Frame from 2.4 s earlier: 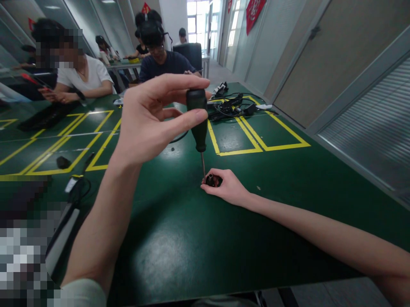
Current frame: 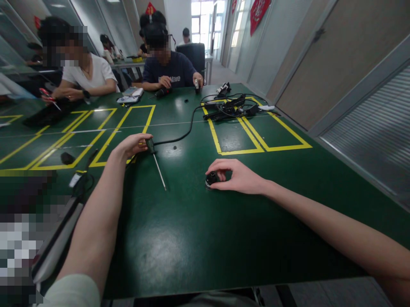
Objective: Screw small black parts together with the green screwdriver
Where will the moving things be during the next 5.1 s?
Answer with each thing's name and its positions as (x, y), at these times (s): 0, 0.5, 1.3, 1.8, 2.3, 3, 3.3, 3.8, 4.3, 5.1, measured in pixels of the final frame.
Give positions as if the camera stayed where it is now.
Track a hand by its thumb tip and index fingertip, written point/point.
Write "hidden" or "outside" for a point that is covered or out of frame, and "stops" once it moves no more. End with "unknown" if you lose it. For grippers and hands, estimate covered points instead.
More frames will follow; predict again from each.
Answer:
green-handled screwdriver: (153, 154) (165, 163) (165, 162) (167, 160) (166, 158) (171, 159) stops
black plastic ring part: (212, 177) (220, 159) (215, 173) (215, 173) (216, 175) (234, 157) (261, 140) (268, 143) (268, 138) (268, 128)
round metal base with black post: (210, 183) (210, 183) (210, 183) (210, 183) (210, 178) (227, 156) (254, 138) (259, 140) stops
left hand: (154, 138)/(152, 136) (164, 146)/(164, 147) (163, 144)/(164, 148) (161, 142)/(165, 149) (162, 142)/(165, 149) (169, 143)/(169, 150) stops
right hand: (209, 187)/(206, 179) (218, 169)/(214, 159) (224, 168)/(218, 161) (216, 190)/(209, 173) (208, 192)/(208, 183) (222, 163)/(228, 162) (246, 143)/(254, 145) (258, 149)/(263, 140) unknown

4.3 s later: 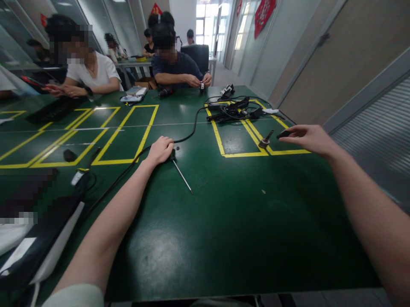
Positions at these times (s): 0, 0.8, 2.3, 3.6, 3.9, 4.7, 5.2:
black plastic ring part: (272, 141) (272, 131) (263, 140) (199, 185) stops
left hand: (172, 144)/(172, 150) (172, 143)/(172, 150) (172, 144)/(171, 150) (176, 119)/(166, 132) (176, 126)/(175, 131) (103, 190)/(77, 177) (183, 139)/(182, 144)

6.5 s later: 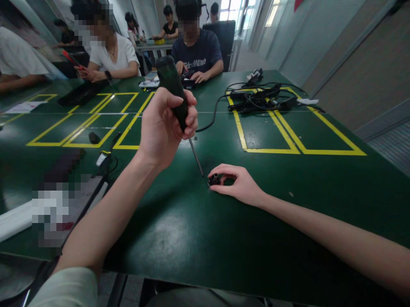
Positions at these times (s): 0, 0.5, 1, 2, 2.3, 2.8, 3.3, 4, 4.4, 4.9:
green-handled screwdriver: (184, 122) (186, 124) (189, 125) (196, 127) (198, 130) (203, 137) (188, 125) (194, 120) (192, 128) (195, 126)
black plastic ring part: (215, 179) (215, 180) (215, 180) (216, 180) (216, 180) (216, 179) (217, 170) stops
left hand: (177, 85)/(189, 101) (181, 96)/(195, 106) (185, 93)/(197, 106) (193, 98)/(206, 109) (197, 105)/(208, 112) (220, 116)/(209, 138) (205, 112)/(190, 124) (210, 126)/(186, 52) (199, 104)/(182, 66) (200, 96)/(188, 59)
right hand: (209, 188)/(209, 181) (210, 191)/(208, 181) (211, 191)/(207, 182) (212, 190)/(207, 182) (212, 190)/(207, 182) (212, 190)/(208, 182) (213, 178)/(209, 171) (215, 177)/(210, 171) (215, 177)/(210, 171) (215, 177)/(209, 166)

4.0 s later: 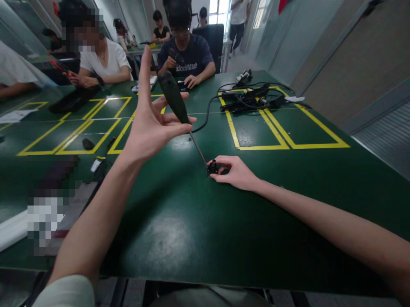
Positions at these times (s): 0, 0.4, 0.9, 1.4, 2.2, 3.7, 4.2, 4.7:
green-handled screwdriver: (185, 122) (183, 129) (185, 127) (186, 126) (186, 125) (186, 124) (181, 119) (161, 111)
left hand: (200, 127)/(173, 59) (188, 107)/(169, 72) (187, 99)/(174, 66) (186, 99)/(173, 63) (182, 91)/(169, 57) (184, 122)/(177, 62) (171, 122)/(157, 50) (150, 105)/(128, 42)

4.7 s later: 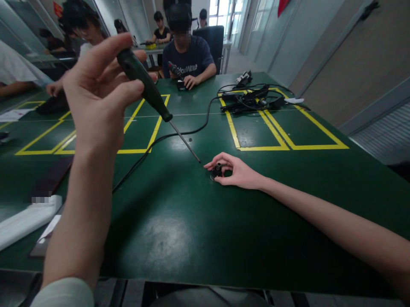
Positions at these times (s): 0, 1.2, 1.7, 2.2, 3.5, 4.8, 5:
green-handled screwdriver: (163, 112) (183, 125) (194, 128) (198, 129) (190, 122) (208, 132) (207, 132)
left hand: (153, 105)/(131, 42) (177, 116)/(162, 66) (190, 130)/(179, 69) (198, 130)/(193, 72) (176, 104)/(158, 51) (219, 119)/(187, 78) (215, 118)/(180, 77)

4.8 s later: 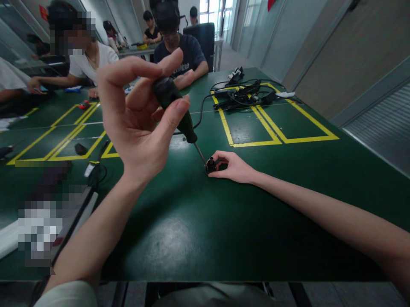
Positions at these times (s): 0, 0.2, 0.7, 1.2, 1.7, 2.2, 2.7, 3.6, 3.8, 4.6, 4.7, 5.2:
green-handled screwdriver: (188, 131) (188, 131) (189, 129) (191, 126) (186, 126) (191, 123) (190, 124) (190, 123) (190, 121) (193, 124) stops
left hand: (198, 117)/(160, 78) (195, 116)/(154, 78) (195, 120)/(178, 76) (196, 119)/(181, 68) (187, 109)/(171, 62) (190, 118)/(182, 63) (196, 118)/(181, 62) (198, 119)/(180, 63) (195, 124)/(185, 55) (199, 123)/(180, 53) (200, 126)/(185, 50) (198, 123)/(190, 60)
right hand: (208, 177)/(211, 167) (207, 177)/(210, 168) (207, 176)/(211, 168) (207, 177)/(211, 168) (205, 177)/(208, 169) (205, 177)/(208, 169) (205, 177)/(208, 169) (205, 177)/(208, 169) (205, 177)/(208, 169) (207, 174)/(201, 167) stops

